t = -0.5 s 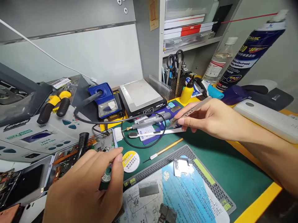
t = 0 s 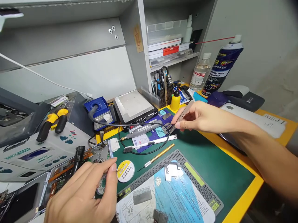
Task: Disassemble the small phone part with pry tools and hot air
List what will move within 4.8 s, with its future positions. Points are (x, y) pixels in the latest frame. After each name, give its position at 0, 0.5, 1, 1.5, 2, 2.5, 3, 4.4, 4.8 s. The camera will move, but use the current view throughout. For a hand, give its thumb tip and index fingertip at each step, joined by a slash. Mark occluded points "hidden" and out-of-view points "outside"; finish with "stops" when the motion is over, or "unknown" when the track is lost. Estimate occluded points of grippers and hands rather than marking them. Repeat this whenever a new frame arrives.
metal tweezers: (182, 116) (183, 119) (173, 119) (174, 122) (177, 111) (179, 109) (177, 110) (164, 121) (164, 120)
left hand: (112, 168)/(116, 162) (113, 168)/(116, 162) (105, 166)/(109, 161) (105, 165)/(108, 161) (106, 165)/(109, 162) (104, 163)/(110, 156) (99, 158)/(109, 143) (115, 154)/(120, 145) (115, 153)/(119, 143)
right hand: (176, 127)/(175, 127) (178, 129)/(176, 130) (166, 124)/(163, 123) (168, 132)/(163, 131) (170, 119)/(167, 119) (172, 116)/(169, 116) (171, 116)/(169, 116) (162, 127)/(155, 127) (161, 127)/(156, 127)

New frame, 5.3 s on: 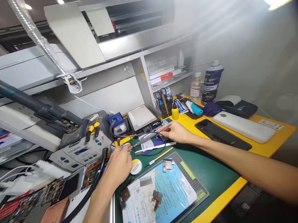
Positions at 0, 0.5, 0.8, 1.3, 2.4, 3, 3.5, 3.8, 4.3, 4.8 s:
metal tweezers: (162, 129) (177, 110) (177, 117) (177, 120) (177, 116) (171, 123) (167, 127) (168, 126) (172, 121) (170, 123)
left hand: (128, 153)/(130, 146) (128, 151)/(130, 144) (127, 151)/(128, 144) (133, 157)/(132, 151) (131, 160)/(133, 155) (134, 161)/(135, 156) (134, 161)/(136, 156) (134, 160)/(136, 156) (132, 161)/(136, 157) (134, 162)/(138, 158)
right hand: (160, 134)/(157, 134) (171, 114)/(172, 117) (177, 122)/(176, 123) (171, 128)/(177, 130) (171, 122)/(172, 120) (165, 130)/(167, 131) (162, 132)/(163, 133) (162, 134)/(163, 134) (164, 127)/(166, 127) (164, 127)/(164, 128)

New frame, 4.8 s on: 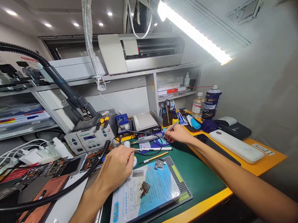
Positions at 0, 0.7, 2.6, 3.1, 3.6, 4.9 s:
metal tweezers: (169, 130) (167, 131) (180, 122) (180, 121) (180, 120) (178, 123)
left hand: (132, 153)/(136, 151) (134, 153)/(137, 152) (124, 147)/(121, 151) (122, 153)/(119, 155) (116, 152)/(114, 155) (114, 153)/(112, 153)
right hand: (163, 132)/(163, 133) (161, 133)/(161, 134) (175, 127)/(176, 126) (175, 126)/(176, 126) (175, 127)/(176, 126) (172, 128)/(178, 132)

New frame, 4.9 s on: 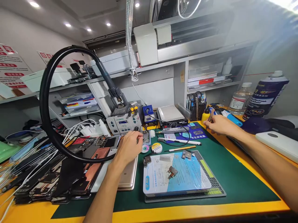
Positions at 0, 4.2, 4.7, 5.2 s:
metal tweezers: (210, 118) (208, 118) (203, 118) (204, 117)
right hand: (202, 123)/(209, 128) (201, 123)/(207, 127) (198, 125)/(201, 125) (195, 120)/(195, 124)

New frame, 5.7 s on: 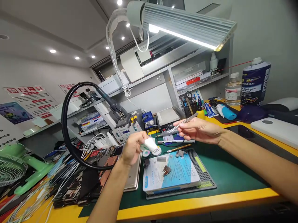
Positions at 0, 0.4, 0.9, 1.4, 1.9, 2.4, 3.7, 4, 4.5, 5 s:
metal tweezers: (182, 125) (181, 122) (177, 124) (174, 124) (172, 127) (171, 132) (170, 132) (176, 141) (172, 139) (170, 140)
white wipe with green stains: (151, 145) (136, 132) (132, 133) (146, 138) (154, 142) (156, 144) (158, 144) (159, 146) (162, 146) (160, 150)
left hand: (148, 131)/(143, 142) (131, 130)/(129, 133) (128, 133)/(127, 134) (141, 136)/(141, 138) (149, 143)/(148, 145) (150, 144)/(149, 146) (158, 137)/(161, 140) (161, 142)/(164, 143) (164, 142)/(166, 140) (163, 138)/(166, 143)
right hand: (179, 127)/(174, 126) (180, 122)/(176, 121) (174, 125)/(174, 127) (175, 123)/(174, 123) (172, 127)/(172, 129) (172, 131)/(171, 131) (172, 127)/(168, 131) (176, 131)/(172, 145) (174, 142)/(172, 149) (170, 143)/(173, 152)

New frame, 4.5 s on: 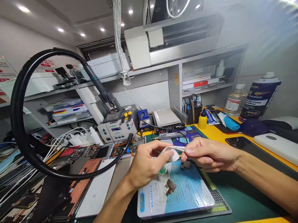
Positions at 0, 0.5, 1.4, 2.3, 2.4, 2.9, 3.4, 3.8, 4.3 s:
left hand: (175, 152)/(175, 149) (174, 147)/(174, 152) (174, 151)/(176, 149) (174, 150)/(175, 149) (174, 150)/(175, 150) (173, 149)/(176, 149) (173, 149)/(176, 150) (173, 149)/(175, 151) (175, 148)/(177, 156)
right hand: (186, 152)/(182, 160) (182, 154)/(181, 164) (185, 155)/(186, 161) (184, 154)/(185, 160) (184, 155)/(185, 159) (185, 151)/(188, 161) (184, 152)/(186, 159) (184, 155)/(189, 160) (183, 150)/(183, 160)

